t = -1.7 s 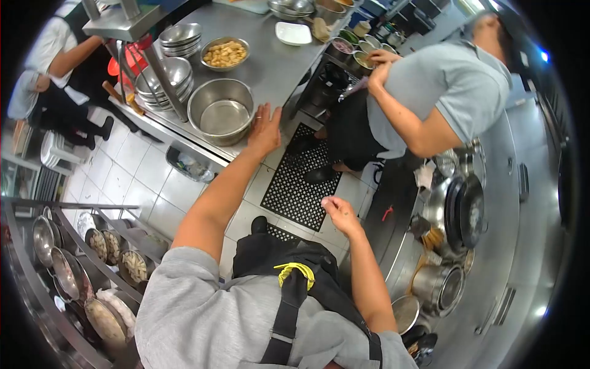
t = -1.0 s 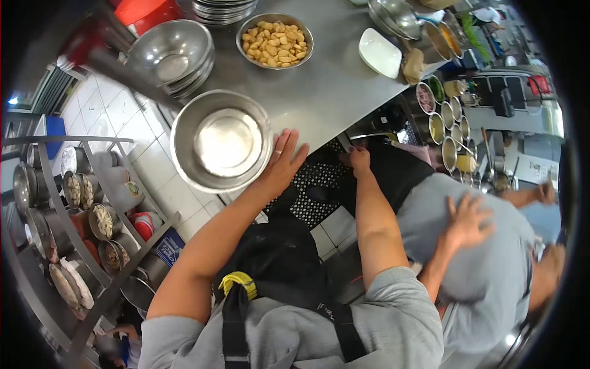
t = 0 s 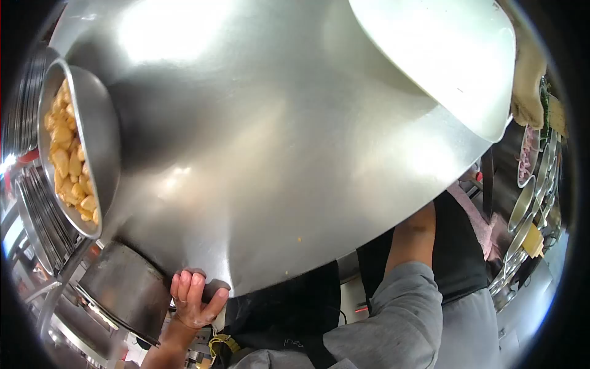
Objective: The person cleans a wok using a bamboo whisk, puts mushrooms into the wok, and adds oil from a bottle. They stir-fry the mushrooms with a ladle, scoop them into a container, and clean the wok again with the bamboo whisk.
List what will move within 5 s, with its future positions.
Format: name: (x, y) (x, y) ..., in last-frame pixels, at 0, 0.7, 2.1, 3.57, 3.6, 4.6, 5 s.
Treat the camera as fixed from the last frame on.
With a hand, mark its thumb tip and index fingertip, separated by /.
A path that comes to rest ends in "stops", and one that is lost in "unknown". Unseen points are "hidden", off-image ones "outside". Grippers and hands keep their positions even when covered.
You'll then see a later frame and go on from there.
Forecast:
left hand: (218, 292)/(225, 291) (218, 292)/(224, 290) outside outside outside outside outside
right hand: (423, 148)/(419, 150) (397, 145)/(391, 147) outside outside outside outside outside

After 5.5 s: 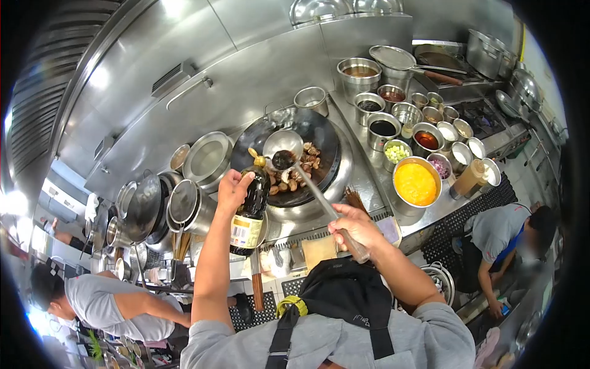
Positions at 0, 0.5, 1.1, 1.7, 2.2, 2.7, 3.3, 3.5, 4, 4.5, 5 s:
dark glass oil bottle with yellow cap: (250, 208) (243, 207) (245, 210) (254, 209) (252, 198) (254, 225) (244, 253) (242, 266) (222, 346) outside outside
long steel ladle with wooden grip: (318, 195) (326, 192) (322, 170) (314, 194) (310, 172) hidden hidden hidden (320, 185) stops
left hand: (252, 174)/(242, 182) (243, 174)/(235, 182) (246, 175)/(237, 183) (263, 173)/(251, 180) (244, 175)/(237, 182) (250, 194)/(243, 200) (238, 238)/(233, 244) (241, 257)/(235, 264) (225, 345)/(221, 349) outside outside
right hand: (333, 224)/(328, 206) (338, 224)/(336, 205) (334, 210)/(337, 185) (330, 226)/(326, 210) (339, 217)/(331, 192) (246, 190)/(234, 168) (237, 218)/(232, 203) (237, 234)/(229, 220) (210, 332)/(206, 319) outside outside

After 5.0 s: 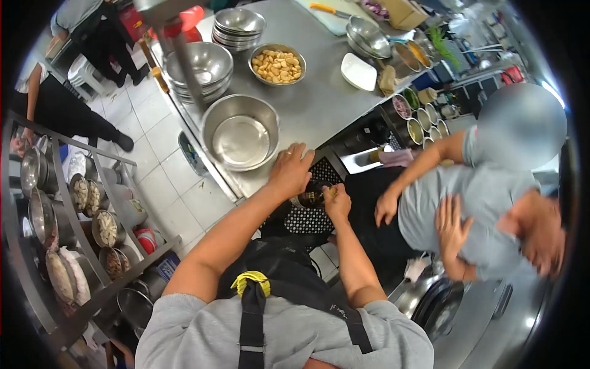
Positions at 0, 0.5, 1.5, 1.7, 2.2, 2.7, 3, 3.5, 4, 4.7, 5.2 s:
left hand: (308, 175)/(311, 152) (301, 160)/(309, 134) (307, 157)/(314, 133) (306, 161)/(313, 138) (308, 232)/(322, 223) outside outside outside outside outside outside
right hand: (325, 187)/(334, 191) (357, 158)/(364, 162) (293, 196)/(285, 205) (331, 241)/(308, 241) outside outside outside outside outside outside outside

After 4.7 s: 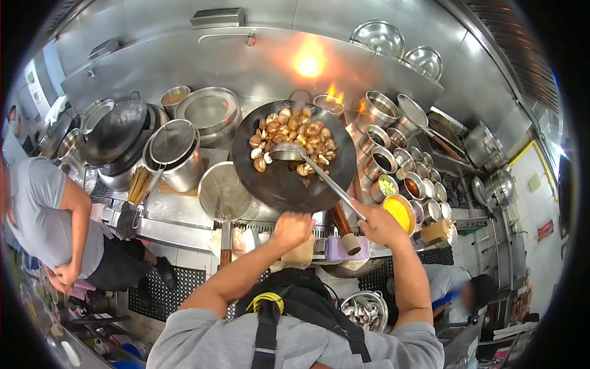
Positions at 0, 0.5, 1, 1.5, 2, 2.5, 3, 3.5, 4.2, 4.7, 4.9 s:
long steel ladle with wooden grip: (326, 179) (328, 176) (348, 208) (331, 184) (344, 169) (340, 175) (325, 151) (323, 168) (329, 182) (346, 200) (329, 176)
pile of brown mushrooms: (294, 138) (293, 163) (297, 160) (304, 143) (295, 153) (295, 153) (295, 153) (295, 153) (293, 148) (298, 162) (299, 147)
small white cloth: (253, 246) (253, 246) (253, 246) (253, 246) (253, 246) (251, 235) (276, 209) (285, 189) (292, 206) (296, 202) (295, 207)
left hand: (314, 220)/(304, 225) (326, 194)/(316, 196) (329, 208)/(317, 210) (316, 226)/(306, 230) (271, 207)/(264, 190) (265, 248)/(247, 223) (267, 192)/(285, 200) (285, 169)/(290, 180) (297, 197)/(299, 199) (300, 189)/(302, 192) (298, 198)/(300, 200)
right hand: (362, 222)/(354, 199) (366, 237)/(362, 210) (401, 255)/(390, 230) (375, 233)/(368, 208) (372, 241)/(373, 217) (355, 231)/(357, 206) (335, 193)/(338, 171) (356, 217)/(355, 192) (359, 211)/(358, 194) (386, 224)/(382, 206) (360, 204)/(358, 190)

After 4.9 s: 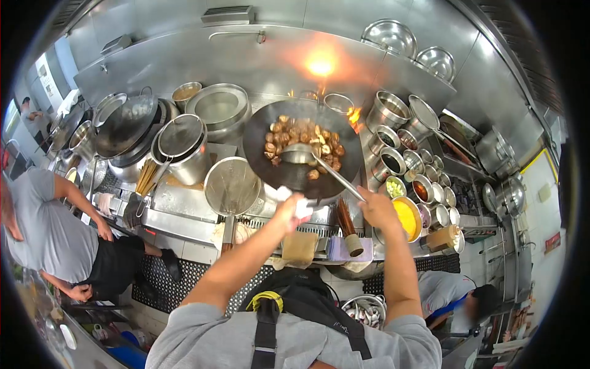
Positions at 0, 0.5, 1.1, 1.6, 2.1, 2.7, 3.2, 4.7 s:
long steel ladle with wooden grip: (335, 174) (352, 195) (348, 192) (344, 174) (340, 164) (333, 165) (340, 186) (350, 205)
black wok with loop handles: (302, 150) (301, 156) (302, 155) (301, 155) (300, 162) (302, 151) stops
pile of brown mushrooms: (303, 144) (301, 156) (300, 157) (303, 139) (308, 125) (304, 136) (299, 150) (295, 149)
small white cloth: (297, 204) (300, 194) (299, 196) (294, 213) (294, 231) (296, 218) (299, 198) (296, 198)
left hand: (301, 195)/(303, 198) (303, 182)/(304, 185) (302, 185)/(304, 187) (297, 205)/(298, 206) (297, 221)/(299, 221) (300, 211)/(301, 212) (305, 188)/(307, 189) (301, 187)/(303, 188)
right hand: (362, 204)/(361, 189) (386, 226)/(383, 208) (390, 227)/(387, 208) (375, 213)/(375, 196) (362, 199)/(364, 183) (360, 199)/(360, 183) (369, 215)/(368, 199) (384, 240)/(383, 220)

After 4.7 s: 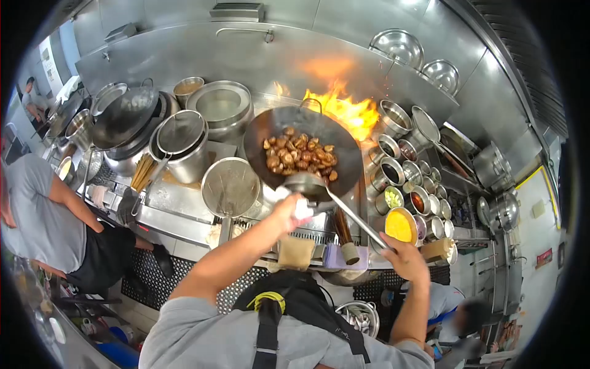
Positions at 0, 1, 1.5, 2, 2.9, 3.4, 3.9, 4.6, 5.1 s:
long steel ladle with wooden grip: (352, 216) (335, 182) (339, 180) (347, 197) (338, 175) (349, 195) (350, 195) (347, 220) (320, 219)
black wok with loop handles: (302, 153) (307, 155) (305, 148) (306, 162) (305, 165) (306, 159) (304, 161) (310, 162) (313, 159)
pile of brown mushrooms: (300, 155) (306, 142) (298, 159) (301, 164) (311, 131) (302, 160) (296, 166) (318, 180) (310, 171)
small white cloth: (298, 206) (296, 212) (297, 193) (306, 206) (293, 235) (302, 205) (297, 209) (285, 215) (287, 214)
left hand: (303, 194)/(305, 195) (301, 204)/(302, 205) (298, 173)/(305, 181) (310, 194)/(312, 197) (298, 227)/(299, 227) (306, 193)/(309, 195) (301, 198)/(303, 200) (293, 207)/(294, 208) (292, 207)/(293, 208)
right hand: (384, 252)/(384, 233) (359, 217)/(359, 201) (362, 221)/(364, 204) (375, 229)/(374, 212) (360, 211)/(362, 194) (375, 224)/(373, 207) (361, 228)/(362, 208) (363, 222)/(351, 223) (314, 283)/(317, 279)

